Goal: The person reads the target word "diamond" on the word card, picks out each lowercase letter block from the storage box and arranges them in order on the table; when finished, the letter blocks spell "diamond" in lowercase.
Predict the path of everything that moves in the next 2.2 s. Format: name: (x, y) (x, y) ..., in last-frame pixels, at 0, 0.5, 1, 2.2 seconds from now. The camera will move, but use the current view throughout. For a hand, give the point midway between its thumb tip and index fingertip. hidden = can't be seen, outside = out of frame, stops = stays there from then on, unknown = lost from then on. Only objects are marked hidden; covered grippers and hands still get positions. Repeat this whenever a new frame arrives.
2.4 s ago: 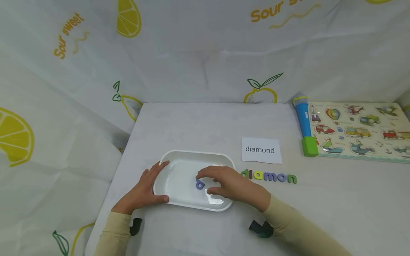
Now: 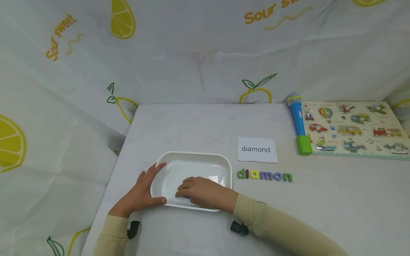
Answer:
purple lowercase letter d block: (187, 197) (189, 200) (219, 180) (298, 176)
right hand: (188, 198) (191, 201) (221, 182) (303, 171)

